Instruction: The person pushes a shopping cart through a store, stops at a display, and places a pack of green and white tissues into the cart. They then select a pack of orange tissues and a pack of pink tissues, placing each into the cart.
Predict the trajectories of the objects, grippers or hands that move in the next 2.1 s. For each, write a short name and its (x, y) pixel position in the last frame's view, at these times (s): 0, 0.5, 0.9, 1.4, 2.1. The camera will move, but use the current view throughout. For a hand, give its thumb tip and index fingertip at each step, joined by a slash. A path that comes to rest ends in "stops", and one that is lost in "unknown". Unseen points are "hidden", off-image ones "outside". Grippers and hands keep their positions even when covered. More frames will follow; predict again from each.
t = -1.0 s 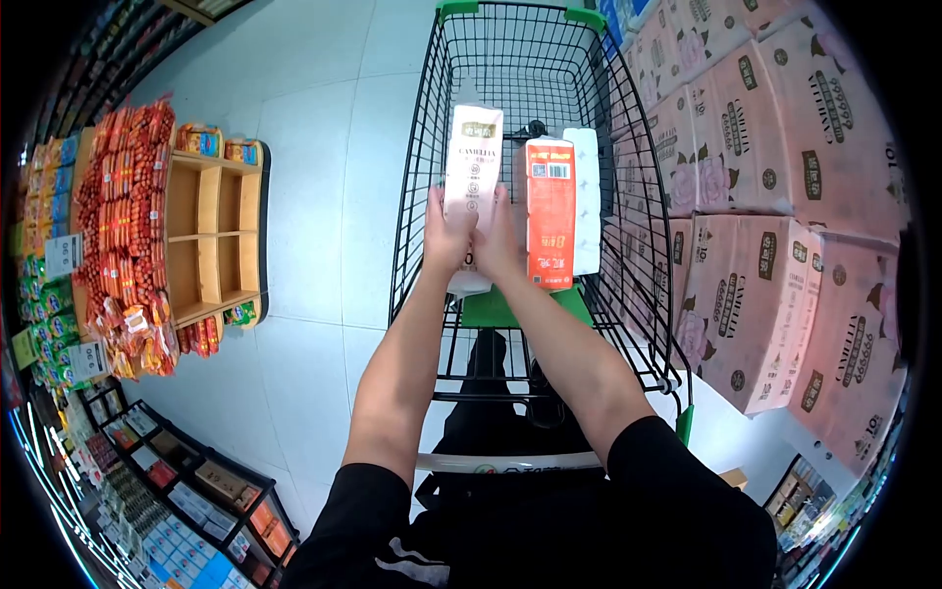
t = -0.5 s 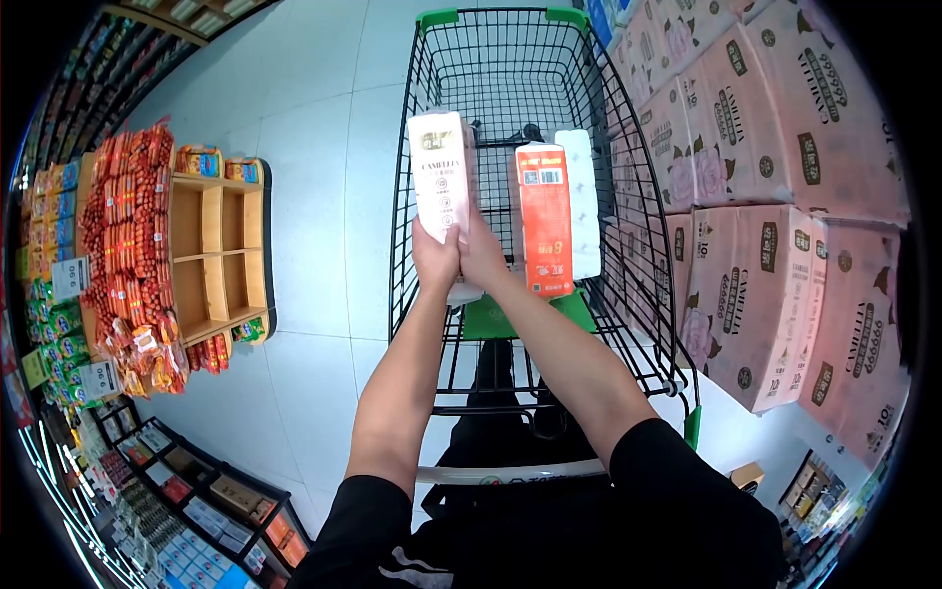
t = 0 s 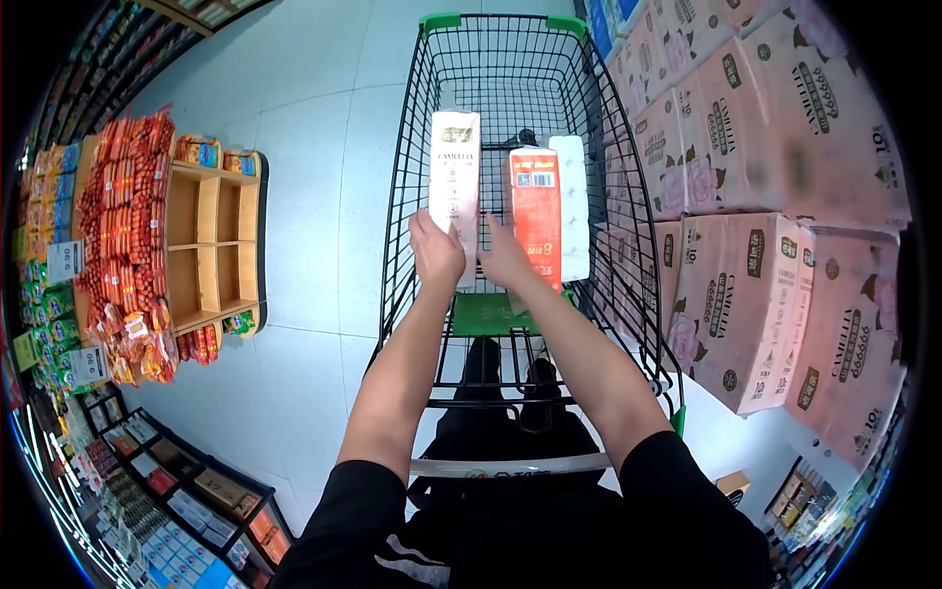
black wire shopping cart with green trim: (508, 236) (508, 236) (533, 217) (512, 200) (532, 71)
left hand: (451, 233)/(419, 211) (451, 265)/(431, 233) (447, 291)/(434, 264) (415, 341)/(407, 322) (425, 211)/(415, 190)
right hand: (476, 251)/(490, 213) (556, 319)/(570, 271) (603, 331)/(612, 294) (631, 326)/(656, 294) (637, 209)/(642, 183)

